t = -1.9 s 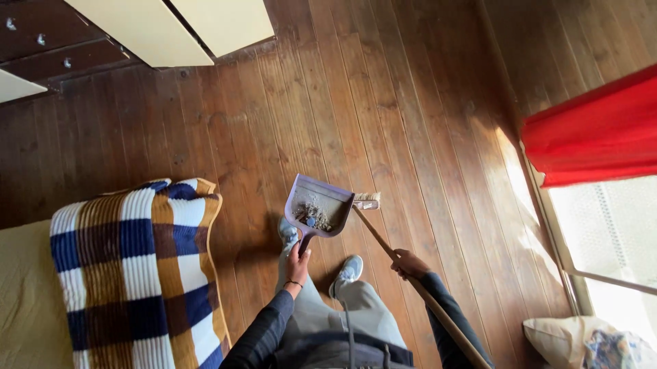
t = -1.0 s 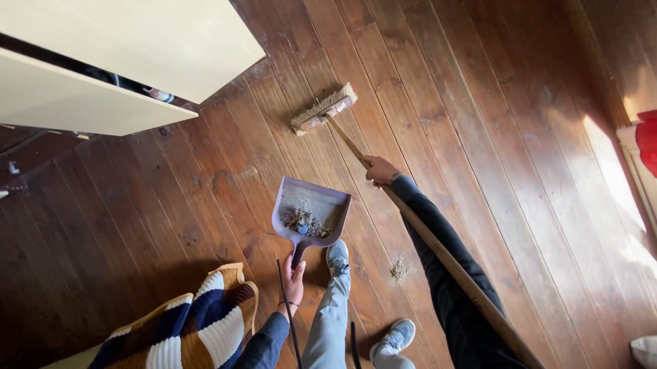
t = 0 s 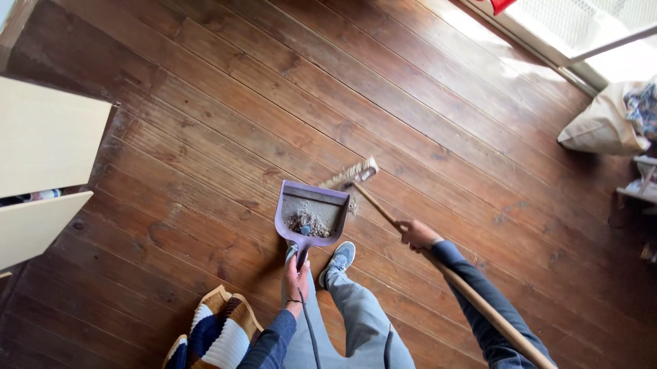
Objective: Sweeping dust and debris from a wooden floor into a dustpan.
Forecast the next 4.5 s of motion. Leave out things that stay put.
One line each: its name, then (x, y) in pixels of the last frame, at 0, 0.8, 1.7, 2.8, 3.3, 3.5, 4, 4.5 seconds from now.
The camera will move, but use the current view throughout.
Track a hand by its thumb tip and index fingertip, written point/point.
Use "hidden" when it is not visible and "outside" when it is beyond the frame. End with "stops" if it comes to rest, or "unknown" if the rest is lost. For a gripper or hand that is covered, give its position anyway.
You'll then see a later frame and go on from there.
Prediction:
purple plastic dustpan: (311, 215) (308, 211) (321, 198) (322, 165) (362, 182) (366, 176) (377, 159) (374, 173)
wooden-handled broom: (407, 233) (399, 224) (404, 235) (366, 264) (358, 287) (353, 296) (328, 263) (323, 258)
left hand: (307, 263)/(300, 252) (284, 251)/(278, 237) (295, 231)/(291, 218) (281, 167)/(290, 158) (323, 160)/(335, 157) (337, 147)/(349, 145) (370, 123)/(378, 129) (372, 144)/(378, 148)
right hand: (406, 241)/(394, 225) (396, 233)/(394, 218) (399, 236)/(399, 224) (363, 259)/(372, 256) (361, 284)/(368, 280) (357, 292)/(360, 295) (336, 259)/(332, 266) (331, 252)/(329, 261)

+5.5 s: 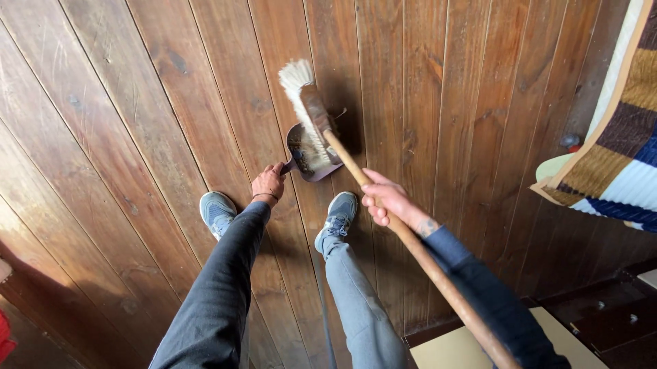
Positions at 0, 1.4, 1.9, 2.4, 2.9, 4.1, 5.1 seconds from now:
purple plastic dustpan: (307, 154) (273, 153) (263, 154) (236, 158) (215, 153) outside hidden
wooden-handled broom: (372, 190) (382, 149) (383, 198) (294, 210) (328, 167) (476, 312) outside
left hand: (284, 178)/(283, 166) (241, 180)/(240, 167) (229, 180)/(229, 167) (206, 173)/(209, 162) (178, 178)/(179, 165) (35, 360)/(13, 314) outside
right hand: (365, 186)/(366, 170) (368, 141)/(373, 123) (374, 192)/(376, 175) (283, 203)/(285, 185) (317, 161)/(322, 145) (487, 324)/(484, 306) outside

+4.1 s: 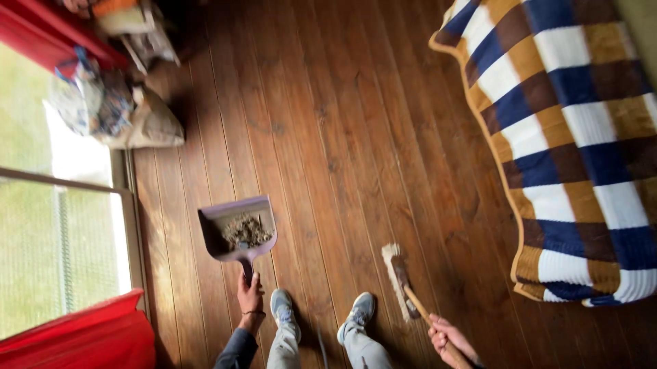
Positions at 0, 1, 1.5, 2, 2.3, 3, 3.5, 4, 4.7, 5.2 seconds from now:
purple plastic dustpan: (239, 231) (390, 162) (405, 59) outside outside outside outside outside outside outside
wooden-handled broom: (428, 319) (434, 245) (419, 161) (439, 73) (460, 16) outside outside outside outside outside
left hand: (256, 274)/(249, 267) (380, 211)/(369, 202) (386, 119)/(377, 111) outside outside outside outside outside outside outside
right hand: (435, 325)/(433, 316) (452, 234)/(452, 235) (449, 101)/(451, 104) outside outside outside outside outside outside outside

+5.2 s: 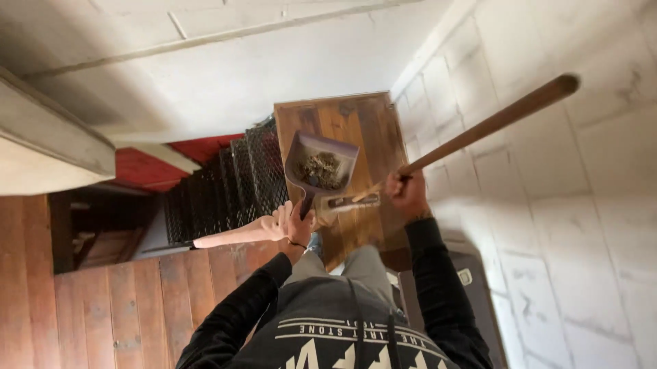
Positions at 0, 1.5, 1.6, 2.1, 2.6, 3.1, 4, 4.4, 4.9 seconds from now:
purple plastic dustpan: (319, 166) (312, 100) (313, 105) (313, 122) (314, 120) (314, 120) (314, 120) (314, 120) hidden
wooden-handled broom: (404, 171) (380, 94) (380, 94) (380, 94) (380, 94) (380, 94) (380, 94) hidden hidden
left hand: (313, 208)/(300, 197) (330, 133)/(321, 134) (329, 133)/(321, 136) (321, 146)/(315, 144) (324, 147)/(312, 145) (333, 139)/(330, 133) (368, 185)/(351, 192) (358, 257)/(348, 257) (321, 340)/(314, 340)
right hand: (407, 165)/(403, 176) (360, 74)/(356, 77) (334, 111)/(336, 113) (323, 137)/(322, 140) (327, 136)/(326, 142) (332, 131)/(341, 135) (356, 161)/(342, 162) (337, 212)/(322, 210) (264, 311)/(252, 304)

